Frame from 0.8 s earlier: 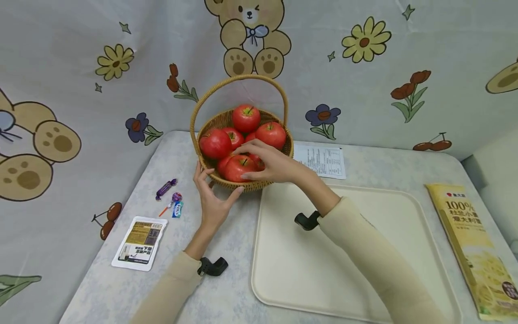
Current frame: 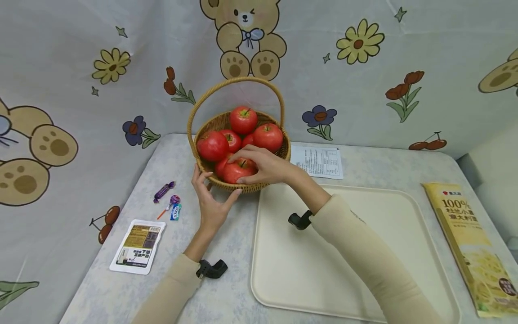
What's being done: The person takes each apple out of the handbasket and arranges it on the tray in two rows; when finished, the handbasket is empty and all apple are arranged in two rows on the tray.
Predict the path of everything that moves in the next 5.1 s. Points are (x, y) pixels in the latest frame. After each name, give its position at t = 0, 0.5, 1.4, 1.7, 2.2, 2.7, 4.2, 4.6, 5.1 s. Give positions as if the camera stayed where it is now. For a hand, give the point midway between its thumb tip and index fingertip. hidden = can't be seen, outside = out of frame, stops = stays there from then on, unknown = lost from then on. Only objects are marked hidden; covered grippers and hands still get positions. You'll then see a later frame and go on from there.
red apple: (240, 171) (250, 163) (291, 203) (287, 204) stops
red apple: (268, 138) (268, 138) (268, 138) (268, 138) (268, 138) (268, 138) (266, 140) (275, 138) (313, 170)
right hand: (237, 173) (250, 167) (290, 206) (284, 208) (284, 209) (289, 159) (265, 141) (276, 141) (315, 177)

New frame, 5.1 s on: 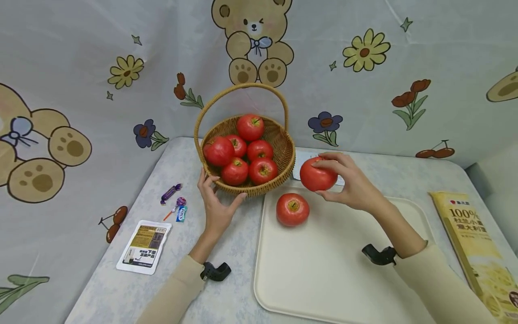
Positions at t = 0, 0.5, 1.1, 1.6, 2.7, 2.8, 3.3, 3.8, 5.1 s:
red apple: (318, 175) (327, 205) (329, 211) stops
red apple: (219, 151) (219, 151) (219, 151) (219, 151) (219, 151) (219, 151) (218, 152) (232, 145) (369, 199)
right hand: (320, 182) (330, 214) (332, 221) (326, 200) (225, 151) (222, 149) (216, 150) (233, 145) (378, 203)

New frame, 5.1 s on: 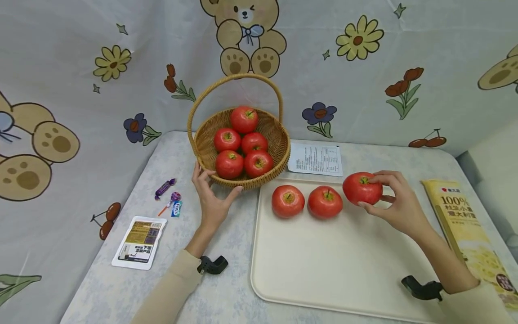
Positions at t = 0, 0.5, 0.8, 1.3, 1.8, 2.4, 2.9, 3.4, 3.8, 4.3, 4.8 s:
red apple: (363, 189) (364, 203) (365, 205) (357, 205) stops
right hand: (371, 193) (370, 210) (370, 210) (368, 208) (352, 175) (279, 141) (249, 121) (244, 115) stops

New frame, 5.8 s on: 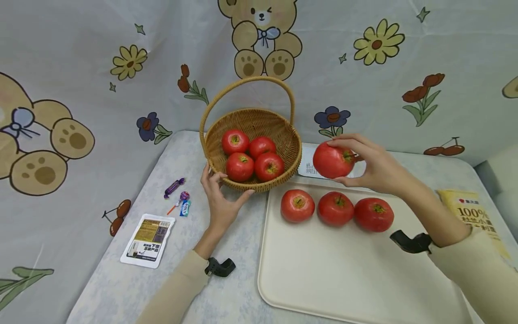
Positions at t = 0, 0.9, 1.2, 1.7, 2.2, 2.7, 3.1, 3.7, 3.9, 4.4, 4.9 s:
red apple: (333, 159) (427, 215) (421, 223) stops
right hand: (338, 164) (424, 220) (412, 226) (412, 226) (405, 211) (328, 175) (281, 158) (268, 167) (268, 170) (269, 171) (269, 163)

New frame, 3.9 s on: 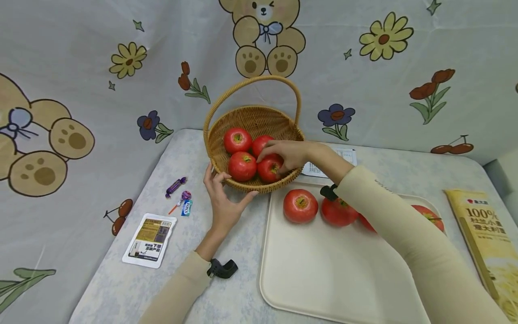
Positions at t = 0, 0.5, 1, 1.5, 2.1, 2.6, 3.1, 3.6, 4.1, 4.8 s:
red apple: (271, 168) (272, 168) (271, 161) (282, 149) (307, 211) (308, 247) (306, 254) stops
right hand: (270, 170) (271, 171) (271, 162) (284, 152) (311, 213) (311, 250) (308, 256) (304, 252) (313, 238) (281, 160)

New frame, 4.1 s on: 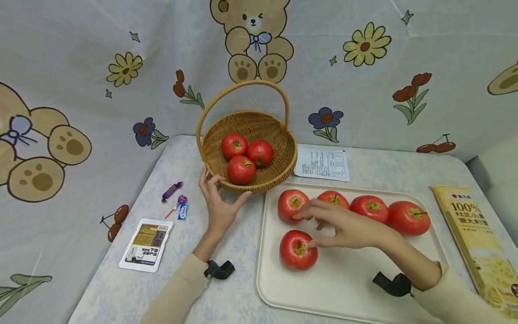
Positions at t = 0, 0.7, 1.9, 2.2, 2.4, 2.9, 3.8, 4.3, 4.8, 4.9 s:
red apple: (261, 153) (261, 153) (257, 152) (257, 152) (255, 152) (260, 149) (287, 158) (333, 206) (339, 244) (338, 245)
right hand: (305, 233) (273, 161) (260, 160) (258, 157) (258, 155) (262, 151) (294, 162) (340, 209) (345, 245) (344, 247)

